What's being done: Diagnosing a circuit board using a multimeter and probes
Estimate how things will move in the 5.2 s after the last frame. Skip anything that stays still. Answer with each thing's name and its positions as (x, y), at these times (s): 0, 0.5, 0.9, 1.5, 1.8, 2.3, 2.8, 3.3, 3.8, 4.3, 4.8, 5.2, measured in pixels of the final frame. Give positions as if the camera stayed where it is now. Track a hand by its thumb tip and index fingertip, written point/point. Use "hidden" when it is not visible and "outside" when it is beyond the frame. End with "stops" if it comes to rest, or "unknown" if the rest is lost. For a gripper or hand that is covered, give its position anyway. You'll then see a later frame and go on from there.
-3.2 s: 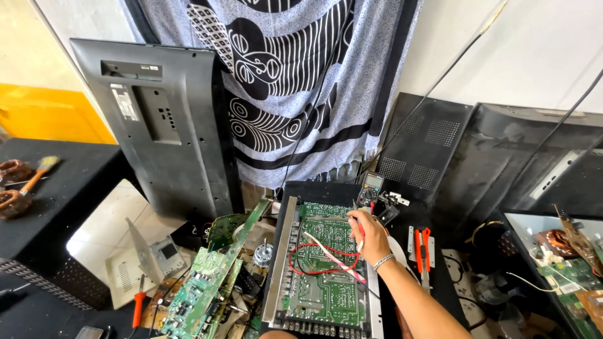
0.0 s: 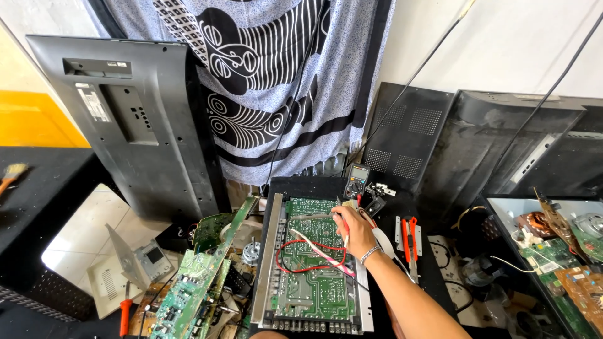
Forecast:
red multimeter probe: (344, 223) (343, 224) (349, 224) (341, 223) (335, 228) (331, 230) (337, 232) (335, 228) stops
black multimeter probe: (318, 217) (318, 218) (314, 218) (308, 218) (289, 222) (291, 226) stops
right hand: (334, 218)/(330, 214) (333, 219)/(329, 215) (341, 218)/(331, 212) (331, 217)/(326, 211) (325, 222)/(324, 213) (319, 228)/(316, 225) (324, 228)/(323, 231) (323, 226)/(320, 224) stops

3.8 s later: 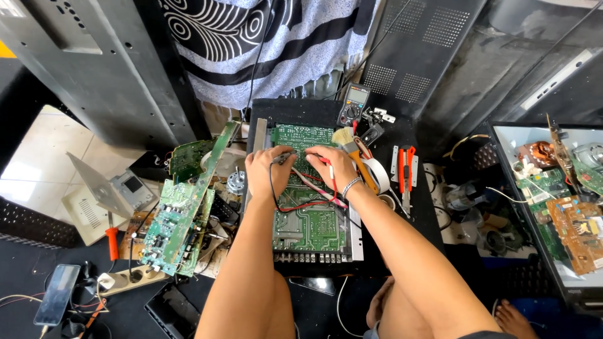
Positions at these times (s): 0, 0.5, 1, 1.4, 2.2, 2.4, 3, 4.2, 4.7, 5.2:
right hand: (308, 157)/(304, 153) (310, 153)/(306, 150) (311, 156)/(307, 152) (311, 155)/(307, 151) (312, 155)/(308, 153) (313, 155)/(308, 153) (314, 155)/(311, 155) stops

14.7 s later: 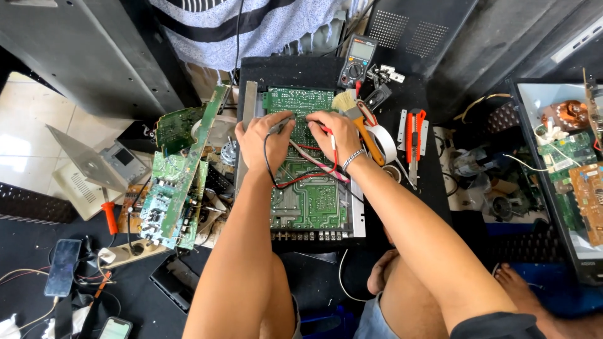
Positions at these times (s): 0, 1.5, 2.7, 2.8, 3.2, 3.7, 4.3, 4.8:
red multimeter probe: (324, 128) (314, 140) (347, 154) stops
black multimeter probe: (279, 125) (278, 123) (270, 115) (268, 117) (263, 120) (259, 119) (255, 119) (249, 118)
paintbrush with orange handle: (355, 117) (355, 117) (332, 86) (334, 89) (297, 129) (309, 116) (302, 139) (300, 146)
left hand: (293, 123)/(290, 116) (291, 122)/(289, 115) (282, 112)/(275, 106) (278, 112)/(271, 105) (270, 108)/(265, 103) (269, 108)/(264, 105) (263, 107)/(260, 105) (258, 103)/(257, 105)
right hand: (311, 123)/(305, 119) (304, 136)/(302, 127) (348, 104)/(335, 101) (345, 108)/(330, 95) (300, 135)/(296, 130) (309, 129)/(302, 123) (299, 135)/(290, 130) (291, 139)/(286, 133)

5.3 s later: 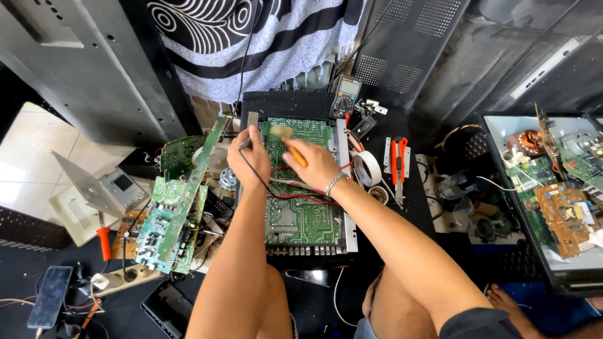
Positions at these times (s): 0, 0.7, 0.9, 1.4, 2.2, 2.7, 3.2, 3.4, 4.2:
red multimeter probe: (339, 173) (339, 173) (339, 173) (339, 173) (339, 173) (339, 173) (339, 173) (339, 173) (330, 141)
black multimeter probe: (245, 144) (247, 142) (248, 142) (264, 137) (262, 138) (261, 139) (258, 135) (258, 137) (269, 141)
paintbrush with orange handle: (290, 145) (314, 143) (320, 136) (356, 108) (349, 140) (356, 148) stops
left hand: (253, 128)/(253, 132) (254, 128)/(254, 131) (256, 128)/(254, 130) (266, 125)/(268, 127) (264, 124)/(268, 125) (263, 126)/(267, 126) (262, 122)/(265, 124) (261, 120)/(264, 119) (282, 139)/(281, 134)
right hand: (286, 154)/(285, 143) (314, 149)/(310, 140) (323, 141)/(315, 136) (358, 116)/(356, 107) (358, 154)/(348, 145) (319, 110)/(323, 120) (400, 95)/(406, 78) (407, 114)/(412, 100) (334, 145)/(319, 140)

